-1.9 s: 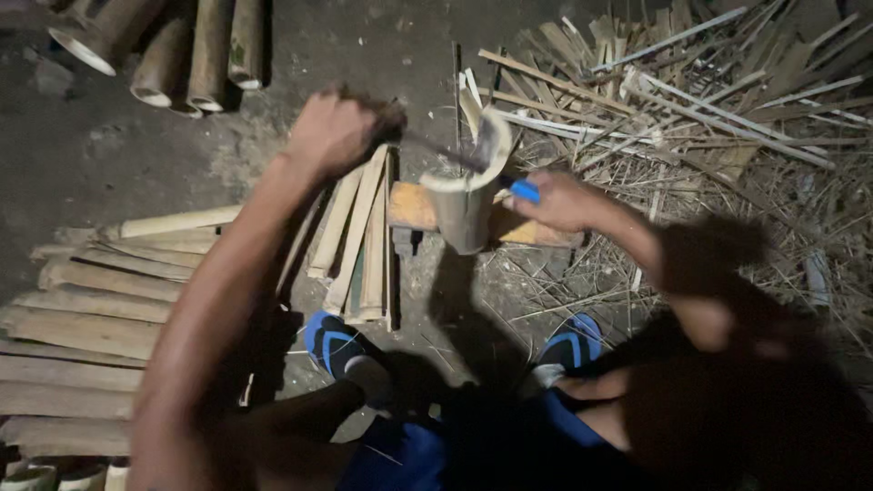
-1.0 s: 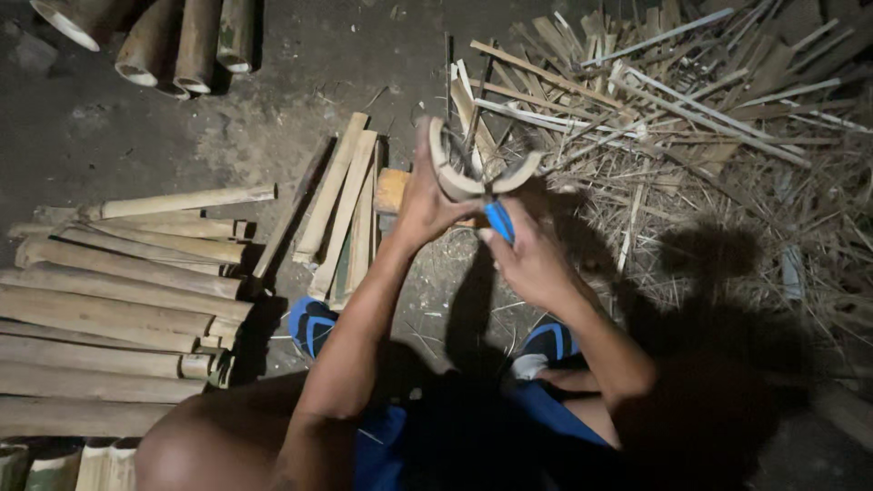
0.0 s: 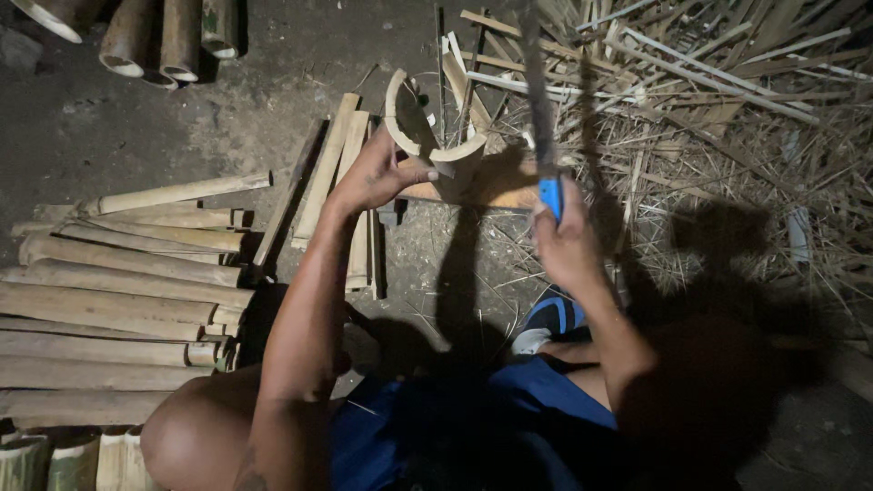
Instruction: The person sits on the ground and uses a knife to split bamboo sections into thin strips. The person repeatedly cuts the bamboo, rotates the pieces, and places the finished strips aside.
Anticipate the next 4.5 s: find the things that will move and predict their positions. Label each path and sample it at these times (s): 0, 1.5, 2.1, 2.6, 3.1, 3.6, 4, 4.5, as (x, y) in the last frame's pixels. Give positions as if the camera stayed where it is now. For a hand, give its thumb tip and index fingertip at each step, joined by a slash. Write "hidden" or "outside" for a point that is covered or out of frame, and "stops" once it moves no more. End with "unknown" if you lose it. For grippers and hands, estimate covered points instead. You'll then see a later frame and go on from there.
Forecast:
long knife with blue handle: (542, 130) (467, 93) (500, 152) (516, 113) (470, 219) (465, 256) stops
half-round bamboo section: (434, 147) (439, 148) (458, 132) (447, 117) (375, 133) (389, 130) (477, 112) (633, 142)
thin bamboo strip: hidden hidden hidden hidden (569, 114) (578, 112) (636, 165) (820, 233)
left hand: (436, 178)/(422, 106) outside (522, 117)/(499, 100) (477, 117)/(485, 100) (379, 82)/(351, 91) (394, 101)/(372, 116) (548, 108)/(553, 87) (718, 165)/(704, 143)
right hand: (543, 207)/(551, 176) (551, 177)/(567, 165) (498, 195)/(500, 191) (555, 156)/(561, 153) (470, 259)/(483, 247) (511, 159)/(510, 169) (553, 178)/(567, 177) (715, 228)/(748, 209)

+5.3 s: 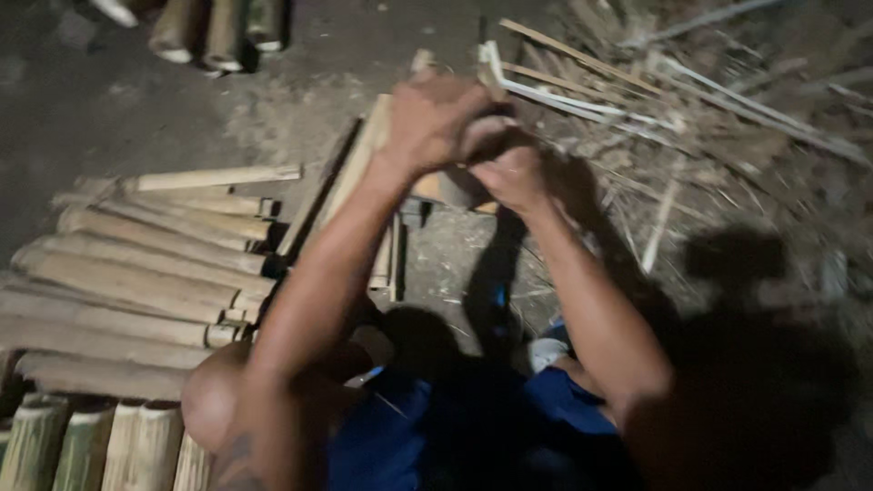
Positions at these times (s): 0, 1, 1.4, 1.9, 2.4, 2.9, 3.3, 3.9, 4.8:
half-round bamboo section: (461, 143) (456, 149) (489, 169) (444, 190) (542, 213) (403, 172) (384, 205) stops
thick brown bamboo tube: (226, 33) (226, 33) (226, 33) (226, 33) (226, 33) (226, 33) (226, 33) (226, 33) outside
left hand: (499, 120)/(488, 102) (502, 84)/(476, 83) (508, 101)/(522, 80) (385, 100)/(402, 117) (135, 138)/(193, 141) (315, 44)/(320, 55) (365, 218)/(356, 211) (325, 195)/(323, 188) (261, 37)/(257, 37)
right hand: (457, 153)/(460, 138) (578, 173)/(577, 164) (494, 154)/(525, 121) (466, 167)/(503, 137) (614, 102)/(626, 97) (467, 64)/(466, 67) (408, 191)/(404, 185) (362, 199)/(364, 185) (339, 122)/(337, 122)

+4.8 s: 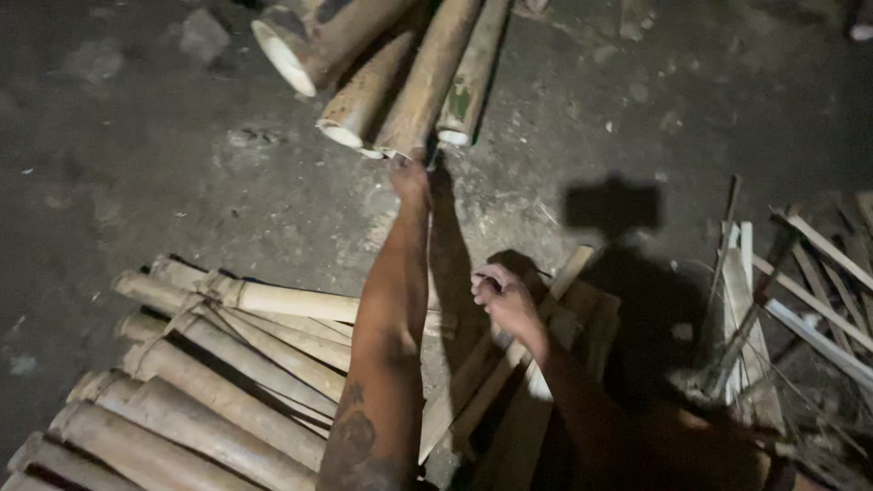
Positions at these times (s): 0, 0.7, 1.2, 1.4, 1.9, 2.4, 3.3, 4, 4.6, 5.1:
thick brown bamboo tube: (430, 75) (490, 336) outside outside outside outside outside outside outside outside
left hand: (419, 147)/(412, 142) (490, 368)/(490, 344) outside/(805, 389) outside outside/(849, 486) outside outside outside outside/(849, 482) outside
right hand: (482, 283)/(476, 277) (487, 263)/(456, 267) (630, 447)/(647, 452) outside outside outside outside outside outside outside

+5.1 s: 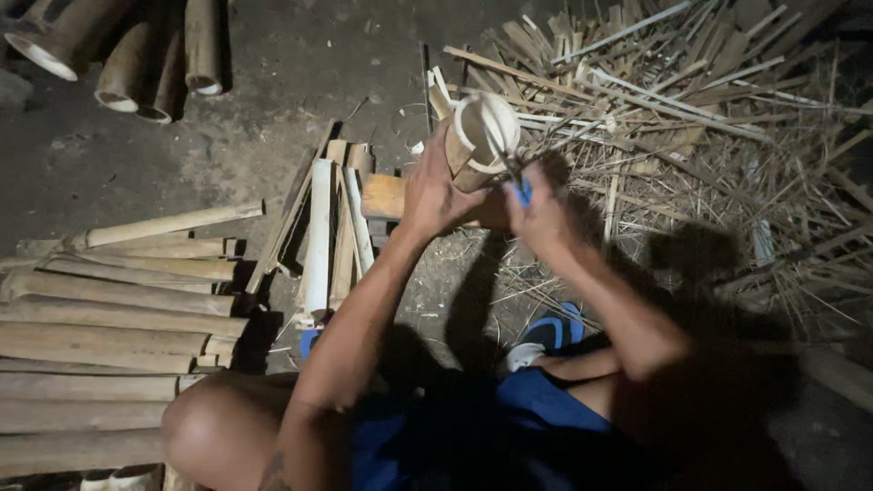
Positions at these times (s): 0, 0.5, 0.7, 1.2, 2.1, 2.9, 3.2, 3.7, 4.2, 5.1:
long knife with blue handle: (505, 154) (498, 151) (484, 148) (519, 154) (488, 134) (476, 163) (491, 172) (472, 162) (503, 172) (476, 157)
thick brown bamboo tube: (476, 153) (466, 170) (459, 169) (473, 163) (475, 151) (457, 184) (462, 177) (449, 155) (463, 169) (459, 182)
left hand: (484, 196)/(445, 120) (455, 206)/(452, 125) (453, 207)/(450, 126) (466, 212)/(444, 120) (491, 187)/(444, 129) (443, 227)/(451, 138) (448, 227)/(456, 125) (467, 202)/(429, 126) (469, 205)/(452, 124) (456, 217)/(460, 131)
right hand: (510, 189)/(518, 185) (515, 222)/(522, 186) (505, 222)/(511, 185) (522, 223)/(535, 204) (521, 203)/(534, 180) (506, 236)/(508, 202) (510, 239)/(523, 211) (476, 212)/(487, 200) (514, 235)/(524, 195) (498, 235)/(503, 200)

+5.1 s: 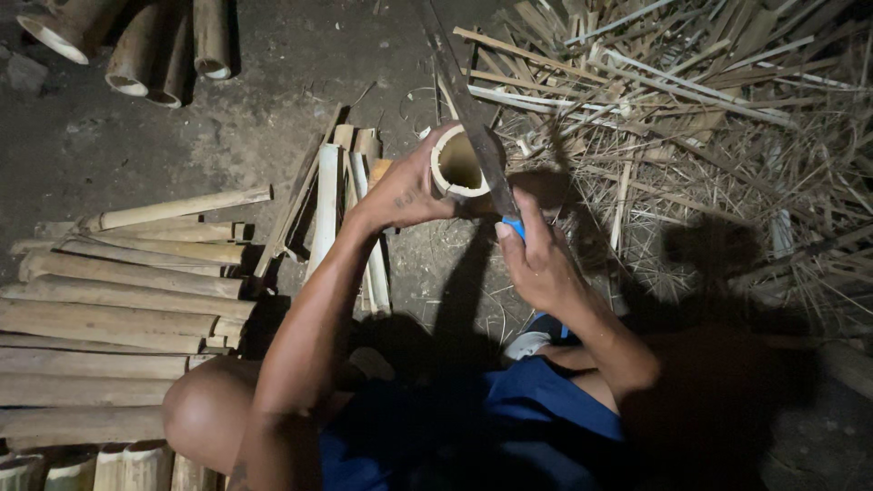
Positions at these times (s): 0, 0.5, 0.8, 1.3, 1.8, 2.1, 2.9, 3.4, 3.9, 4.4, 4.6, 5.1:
long knife with blue handle: (482, 147) (479, 153) (498, 150) (508, 232) (477, 244) stops
thick brown bamboo tube: (464, 172) (460, 164) (475, 150) (457, 124) (468, 155) (453, 152) (446, 149) (451, 168) (481, 165) (485, 166) (549, 212) (488, 144)
left hand: (460, 209)/(466, 119) (473, 211)/(439, 127) (483, 195)/(446, 120) (475, 168)/(424, 105) (501, 144)/(498, 71) (470, 114)/(465, 94) (398, 88)/(390, 67) (410, 54)/(411, 41) (464, 95)/(480, 74) (431, 47)/(434, 56) (295, 44)/(309, 52) (432, 89)/(449, 100)
right hand: (504, 228)/(509, 191) (487, 209)/(506, 180) (507, 193)/(514, 181) (489, 256)/(511, 251) (451, 180)/(473, 139) (446, 168)/(466, 144) (461, 198)/(474, 155) (482, 209)/(505, 190) (457, 170)/(475, 135) (475, 171)/(500, 149) (546, 187)/(573, 162) (461, 129)/(488, 87)

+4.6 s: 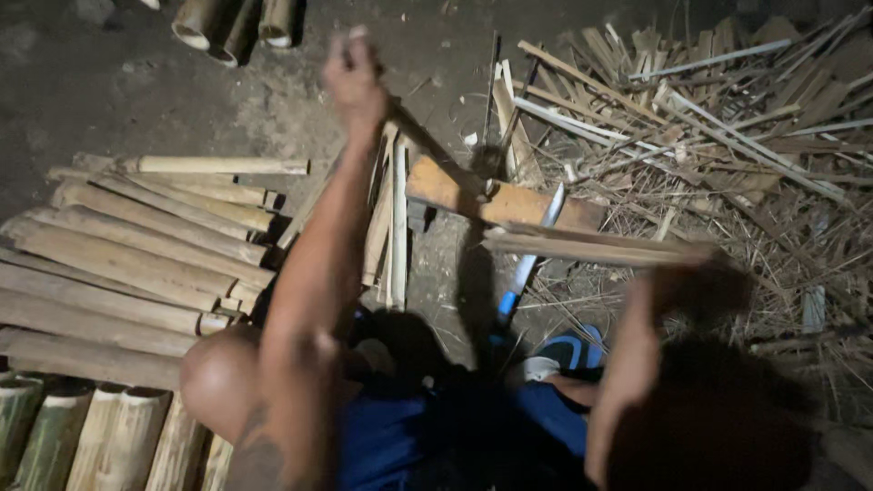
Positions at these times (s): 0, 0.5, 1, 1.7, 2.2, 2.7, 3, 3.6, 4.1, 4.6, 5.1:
long knife with blue handle: (532, 254) (532, 254) (532, 254) (532, 254) (532, 254) (532, 254) (532, 254) (532, 254) (532, 254) (569, 248) (629, 226)
thick brown bamboo tube: (587, 245) (525, 171) (591, 241) (402, 191) (368, 211) stops
pale bamboo tube with green patch: (280, 22) (280, 22) (280, 22) (280, 22) (280, 22) outside outside (417, 50) (499, 150) (533, 178) (556, 176)
left hand: (381, 32)/(390, 42) (502, 102)/(515, 116) (163, 40)/(170, 15) (333, 62)/(334, 67) (379, 127)/(370, 123) (300, 32)/(305, 45) (343, 79)/(354, 89) (407, 167)/(398, 139) (514, 188)/(467, 104) (525, 215)/(505, 139) (528, 212)/(514, 133)
right hand: (598, 224)/(631, 204) (526, 149)/(564, 113) (744, 184)/(774, 192) (425, 86)/(442, 85) (432, 150)/(433, 138) (398, 149)/(396, 141) (384, 105)/(381, 109) (446, 170)/(477, 124) (511, 261)/(550, 249) (534, 242)/(552, 231) (562, 229)/(571, 224)

